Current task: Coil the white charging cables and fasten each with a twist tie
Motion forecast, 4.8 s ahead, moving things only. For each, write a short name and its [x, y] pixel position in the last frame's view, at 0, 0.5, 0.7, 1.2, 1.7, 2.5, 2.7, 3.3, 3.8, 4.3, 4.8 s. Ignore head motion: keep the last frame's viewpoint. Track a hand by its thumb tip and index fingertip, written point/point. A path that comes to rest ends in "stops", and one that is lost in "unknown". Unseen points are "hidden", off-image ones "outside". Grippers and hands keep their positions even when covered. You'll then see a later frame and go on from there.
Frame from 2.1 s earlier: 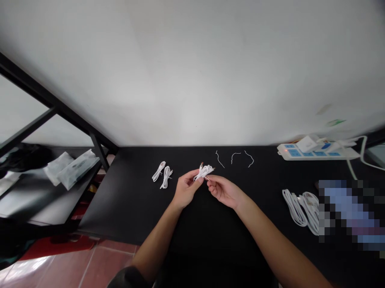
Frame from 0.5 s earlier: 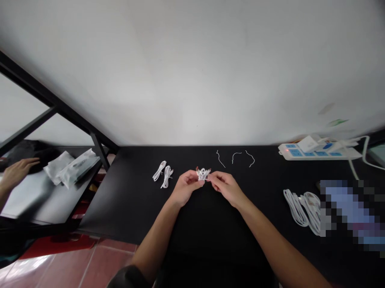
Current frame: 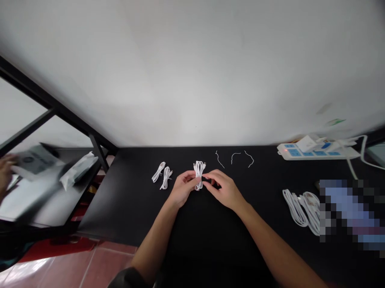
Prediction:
white charging cable: [199, 174] [204, 182] [203, 176] [205, 176] [205, 180] [209, 188] stops
left hand: [201, 178]/[199, 175] [205, 187]/[203, 183] [204, 184]/[203, 178] [206, 184]/[209, 184] [205, 184]/[203, 184] [187, 193]/[190, 187] [191, 197]/[195, 185] stops
right hand: [206, 181]/[203, 176] [207, 182]/[210, 189] [206, 178]/[209, 186] [207, 178]/[207, 185] [212, 172]/[211, 175] [233, 192]/[230, 187] [230, 198]/[229, 184] stops

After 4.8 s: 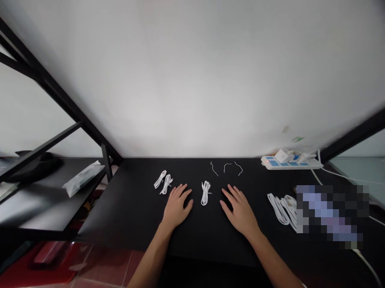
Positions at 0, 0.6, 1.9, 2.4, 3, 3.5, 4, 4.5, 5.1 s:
white charging cable: [205, 193] [205, 193] [205, 193] [205, 193] [188, 186] [174, 182] stops
white charging cable: [278, 209] [278, 209] [278, 209] [278, 209] [279, 209] [250, 207] [220, 205] [219, 201] [216, 199]
left hand: [190, 200]/[192, 190] [190, 200]/[193, 189] [190, 199]/[193, 189] [191, 198]/[193, 189] [190, 188]/[189, 185] [198, 193]/[200, 194] [219, 205]/[221, 200] [219, 205]/[225, 201] [221, 202]/[219, 201]

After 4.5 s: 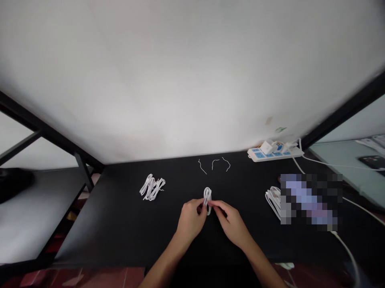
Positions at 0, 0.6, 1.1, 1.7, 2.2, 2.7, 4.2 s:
white charging cable: [208, 200] [204, 199] [204, 207] [190, 202] [194, 207] [205, 204] [201, 208]
left hand: [207, 206]/[213, 201] [208, 204]/[206, 203] [208, 214]/[202, 207] [154, 194]/[158, 192] [132, 195]/[138, 194] [123, 196]/[129, 193] [200, 201]/[202, 198]
right hand: [215, 206]/[206, 203] [209, 202]/[207, 198] [206, 208]/[209, 211] [239, 190]/[236, 188] [275, 187]/[279, 185] unknown

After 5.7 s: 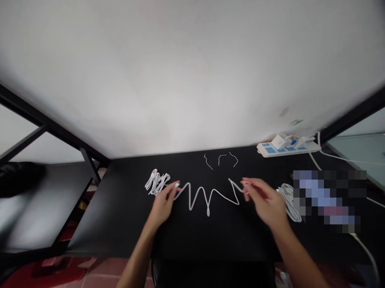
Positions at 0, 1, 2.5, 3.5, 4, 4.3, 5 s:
white charging cable: [208, 199] [202, 196] [202, 197] [203, 196] [207, 202] [210, 199] [194, 177]
left hand: [177, 189]/[178, 182] [158, 195]/[160, 198] [160, 196]/[162, 195] [201, 197]/[208, 194] [207, 207]/[210, 198] [210, 206]/[209, 195] [191, 182]/[195, 188]
right hand: [246, 185]/[242, 180] [253, 188]/[255, 183] [251, 189]/[253, 185] [207, 196]/[207, 193] [207, 189]/[213, 203] [210, 183]/[214, 196] [207, 171]/[206, 173]

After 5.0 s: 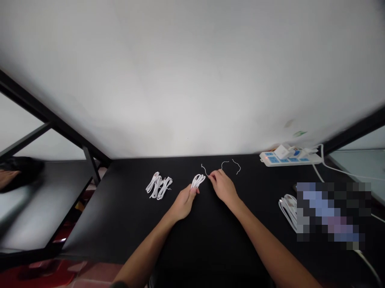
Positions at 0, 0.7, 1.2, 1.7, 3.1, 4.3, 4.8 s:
white charging cable: [197, 182] [199, 182] [197, 186] [194, 187] [189, 187] [192, 195] [197, 201]
white twist tie: [206, 172] [196, 183] [195, 183] [194, 188] [196, 191] [194, 194] [198, 197]
left hand: [195, 187]/[198, 194] [196, 187]/[200, 183] [194, 192]/[196, 187] [196, 188]/[198, 186] [192, 188]/[194, 185] [197, 194]/[196, 193] [197, 201]/[197, 198]
right hand: [210, 176]/[209, 179] [203, 192]/[198, 187] [198, 189]/[192, 177] [196, 189]/[194, 194] [201, 189]/[196, 185] [202, 197]/[194, 198] [196, 194]/[198, 201]

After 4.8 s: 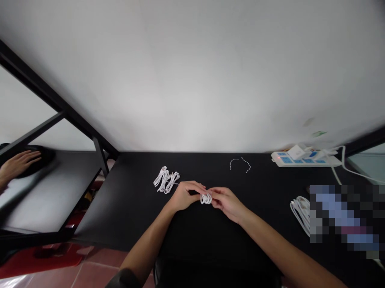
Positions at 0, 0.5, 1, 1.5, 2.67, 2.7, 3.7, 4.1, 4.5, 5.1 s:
white charging cable: [206, 198] [204, 193] [205, 193] [186, 189] [215, 204] stops
white twist tie: [208, 194] [208, 195] [209, 195] [190, 192] [220, 205] stops
left hand: [207, 198]/[206, 194] [209, 195]/[208, 193] [209, 198]/[208, 191] [190, 190]/[189, 185] [195, 203]/[196, 187] stops
right hand: [206, 191]/[208, 197] [214, 200]/[208, 196] [210, 194]/[210, 199] [216, 192]/[215, 197] [233, 204]/[233, 189] stops

